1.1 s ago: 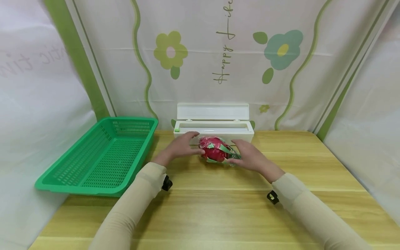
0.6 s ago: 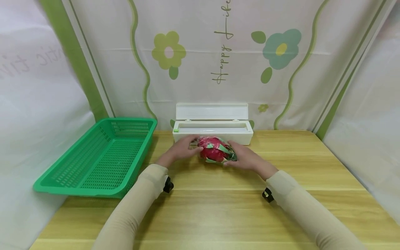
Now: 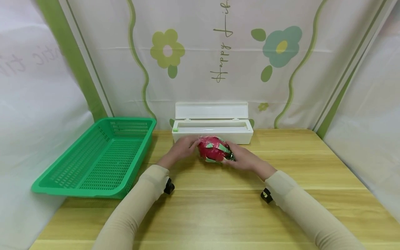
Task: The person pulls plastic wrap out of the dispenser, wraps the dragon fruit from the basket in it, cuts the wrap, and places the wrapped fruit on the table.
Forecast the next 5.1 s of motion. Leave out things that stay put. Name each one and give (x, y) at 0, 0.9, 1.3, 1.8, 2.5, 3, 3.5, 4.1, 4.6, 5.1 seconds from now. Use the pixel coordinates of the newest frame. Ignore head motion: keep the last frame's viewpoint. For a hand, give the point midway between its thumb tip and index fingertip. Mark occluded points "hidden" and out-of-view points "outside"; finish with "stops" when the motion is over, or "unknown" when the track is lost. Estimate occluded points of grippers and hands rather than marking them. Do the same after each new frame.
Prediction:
pink dragon fruit in plastic wrap: (213, 149) (209, 156) (210, 157) stops
left hand: (200, 144) (194, 147) (193, 148) (196, 143) (197, 153) (195, 154) (193, 155) stops
right hand: (224, 152) (220, 153) (220, 152) (222, 153) (223, 154) (223, 157) (224, 157) (231, 162) stops

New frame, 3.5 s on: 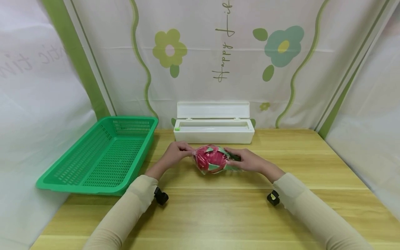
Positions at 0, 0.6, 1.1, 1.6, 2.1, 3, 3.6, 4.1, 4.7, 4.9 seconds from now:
right hand: (225, 156) (232, 161) (234, 162) (234, 162) (236, 160) (236, 161) (233, 160) stops

